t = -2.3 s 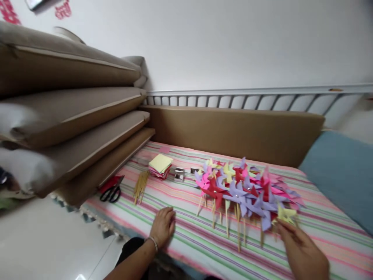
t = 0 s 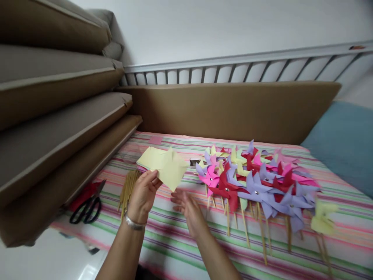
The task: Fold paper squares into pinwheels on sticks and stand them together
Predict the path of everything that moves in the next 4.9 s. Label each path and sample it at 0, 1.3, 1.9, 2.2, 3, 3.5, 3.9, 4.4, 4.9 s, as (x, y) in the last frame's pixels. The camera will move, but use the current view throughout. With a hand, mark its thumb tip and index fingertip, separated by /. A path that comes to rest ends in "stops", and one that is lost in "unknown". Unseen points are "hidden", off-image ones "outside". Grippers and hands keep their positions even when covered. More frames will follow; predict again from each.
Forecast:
pale yellow paper square: (171, 169) (175, 194) (167, 180) (167, 178) (173, 185) (172, 187) (177, 193) (178, 190) (162, 182)
left hand: (156, 171)/(155, 172) (174, 189)/(178, 190) (167, 180)/(169, 178) (167, 180)/(169, 177) (175, 185)/(175, 182) (175, 188)/(176, 182) (177, 194)/(179, 190) (178, 189)/(178, 188) (162, 181)/(163, 181)
right hand: (184, 192)/(175, 191) (183, 188)/(183, 188) (169, 196)/(162, 192) (167, 197)/(163, 195) (176, 189)/(176, 190) (178, 189)/(182, 181) (178, 192)/(183, 178) (180, 188)/(186, 177) (177, 193)/(170, 190)

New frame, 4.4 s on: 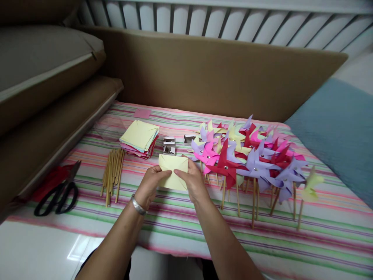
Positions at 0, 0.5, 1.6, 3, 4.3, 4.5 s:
pale yellow paper square: (173, 171) (154, 163) (155, 163) (165, 166) stops
left hand: (173, 171)/(173, 168) (154, 162)/(155, 162) (155, 163)/(156, 163) (166, 168)/(167, 167) (171, 172)/(170, 168) (168, 171)/(168, 169)
right hand: (176, 169)/(181, 156) (173, 175)/(165, 172) (172, 176)/(165, 175) (168, 174)/(168, 175) (170, 172)/(172, 176) (176, 168)/(178, 161)

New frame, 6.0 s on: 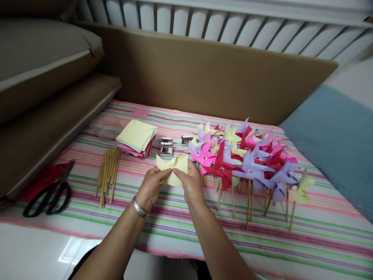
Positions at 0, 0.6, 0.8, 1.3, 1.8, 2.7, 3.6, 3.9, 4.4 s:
pale yellow paper square: (173, 169) (154, 163) (157, 165) (164, 168) (166, 171) (166, 169) (166, 170) (173, 182) (174, 185)
left hand: (173, 169)/(174, 168) (155, 162)/(155, 160) (158, 163)/(159, 163) (169, 169)/(169, 168) (171, 172)/(171, 170) (170, 171)/(169, 169) (169, 171)/(169, 170) (175, 183)/(174, 181) (176, 186)/(176, 182)
right hand: (174, 168)/(178, 158) (170, 174)/(162, 171) (167, 176)/(161, 176) (170, 172)/(170, 173) (171, 173)/(171, 173) (171, 171)/(171, 172) (173, 171)/(173, 170) (177, 178)/(175, 160) (177, 184)/(169, 167)

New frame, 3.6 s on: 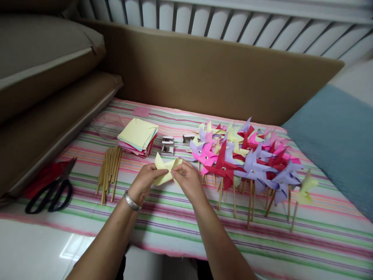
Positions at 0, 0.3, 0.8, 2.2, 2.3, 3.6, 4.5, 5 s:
pale yellow paper square: (167, 169) (174, 182) (174, 185) (155, 162) (155, 162) (166, 168) (136, 151) (112, 151)
left hand: (170, 171)/(170, 169) (176, 182)/(175, 180) (177, 185)/(177, 181) (156, 162)/(158, 160) (156, 162)/(158, 160) (171, 171)/(170, 168) (139, 153)/(140, 148) (110, 152)/(114, 150)
right hand: (174, 170)/(174, 170) (178, 177)/(176, 160) (178, 184)/(170, 167) (171, 173)/(163, 170) (171, 173)/(162, 172) (172, 171)/(172, 173) (179, 163)/(177, 162) (161, 151)/(164, 150)

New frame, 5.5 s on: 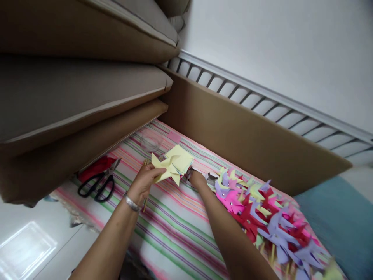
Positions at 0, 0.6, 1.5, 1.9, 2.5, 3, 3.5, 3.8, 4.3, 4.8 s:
pale yellow paper square: (167, 169) (180, 175) (191, 183) (193, 187) (193, 187) (194, 187) (206, 193) (213, 198) stops
left hand: (170, 170)/(169, 167) (181, 177)/(179, 175) (194, 186)/(189, 183) (194, 188)/(193, 185) (195, 189)/(191, 186) (197, 190)/(194, 187) (211, 196)/(208, 192) (219, 201)/(216, 197) stops

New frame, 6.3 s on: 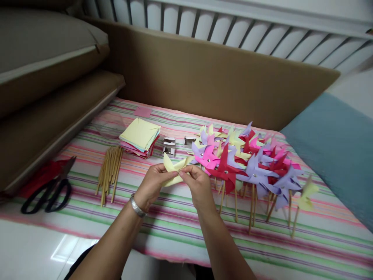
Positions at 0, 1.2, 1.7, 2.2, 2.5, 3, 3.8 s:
pale yellow paper square: (176, 170) (140, 190) (129, 209) (141, 186) (177, 194) (185, 181) (172, 174)
wooden stick: hidden hidden hidden (140, 208) (184, 190) (186, 175) (176, 173)
left hand: (181, 173)/(181, 167) (140, 192)/(143, 184) (126, 213)/(139, 206) (140, 188)/(143, 183) (178, 194)/(176, 191) (182, 180)/(183, 179) (169, 172)/(171, 169)

